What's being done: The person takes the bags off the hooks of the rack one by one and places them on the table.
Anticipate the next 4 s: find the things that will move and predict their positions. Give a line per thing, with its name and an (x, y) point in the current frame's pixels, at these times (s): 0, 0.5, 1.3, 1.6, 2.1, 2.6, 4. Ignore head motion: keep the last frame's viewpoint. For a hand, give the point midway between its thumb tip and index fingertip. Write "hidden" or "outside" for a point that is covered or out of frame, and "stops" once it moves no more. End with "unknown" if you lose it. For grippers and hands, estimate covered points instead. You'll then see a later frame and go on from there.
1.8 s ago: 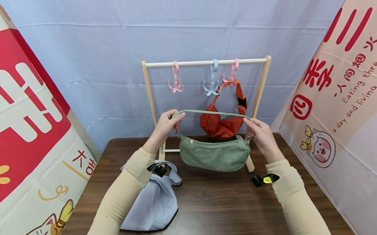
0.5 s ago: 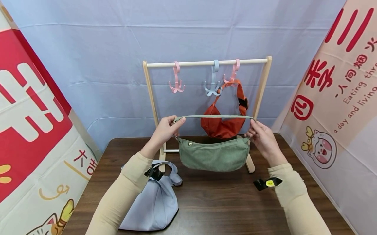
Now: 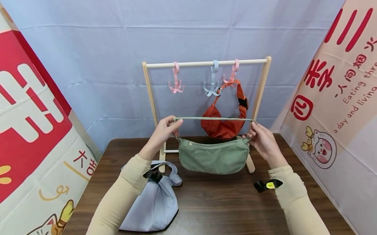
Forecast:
green shoulder bag: (213, 158) (213, 158) (212, 155) (211, 155) (209, 163) (208, 169) (208, 186)
left hand: (185, 124) (184, 124) (178, 121) (178, 122) (178, 127) (176, 131) (174, 147)
right hand: (257, 126) (258, 127) (256, 127) (254, 129) (252, 134) (249, 138) (245, 151)

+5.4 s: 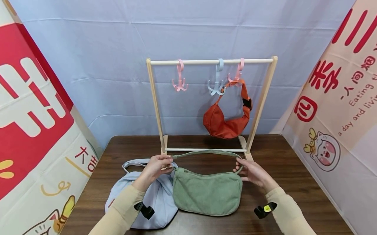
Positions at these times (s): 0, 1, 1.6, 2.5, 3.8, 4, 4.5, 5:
left hand: (177, 159) (183, 162) (184, 164) (182, 168) stops
right hand: (241, 162) (238, 164) (236, 168) stops

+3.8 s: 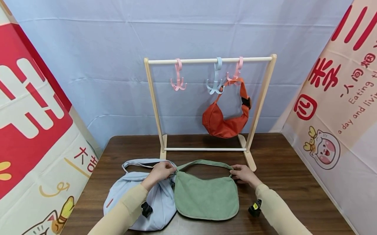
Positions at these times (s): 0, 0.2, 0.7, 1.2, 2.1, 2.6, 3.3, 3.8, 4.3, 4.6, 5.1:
left hand: (180, 169) (180, 169) (180, 169) (181, 169) (180, 166) (180, 157) (185, 145) (190, 137) (195, 129) (197, 125) (198, 118)
right hand: (235, 170) (235, 170) (235, 170) (235, 169) (239, 168) (242, 163) (243, 156) (246, 147) (248, 138) (248, 134) (249, 129)

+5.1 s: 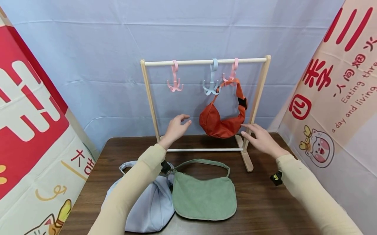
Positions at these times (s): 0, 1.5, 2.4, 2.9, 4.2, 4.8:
left hand: (195, 119) (205, 107) (206, 103) (207, 102) (210, 102) (214, 102)
right hand: (246, 129) (249, 110) (251, 97) (251, 93) (249, 78) (250, 69)

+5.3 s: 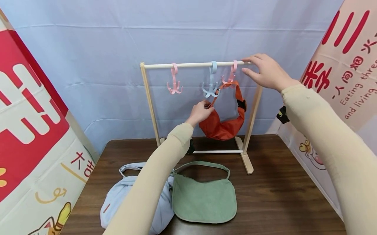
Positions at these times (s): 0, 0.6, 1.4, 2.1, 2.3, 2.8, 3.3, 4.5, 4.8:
orange sling bag: (219, 129) (220, 129) (217, 130) (212, 131) (210, 131) (210, 131) (210, 130) (209, 123) (209, 120)
left hand: (217, 106) (219, 106) (219, 108) (216, 105) (217, 104) (217, 101) (218, 98) (225, 82) (227, 79)

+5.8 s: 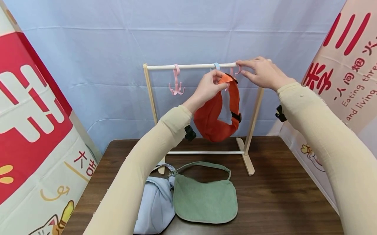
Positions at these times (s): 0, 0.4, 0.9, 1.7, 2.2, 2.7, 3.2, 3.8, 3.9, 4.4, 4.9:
orange sling bag: (210, 124) (208, 130) (208, 133) (205, 134) (205, 135) (205, 135) (205, 135) (205, 136) (204, 136) (206, 140) (207, 143)
left hand: (232, 81) (229, 88) (227, 92) (221, 92) (220, 92) (219, 93) (218, 93) (217, 94) (217, 94) (213, 97) (211, 101)
right hand: (242, 67) (242, 67) (243, 68) (246, 71) (250, 81) (246, 94) (236, 105) (226, 115) (226, 116) (229, 118) (235, 116)

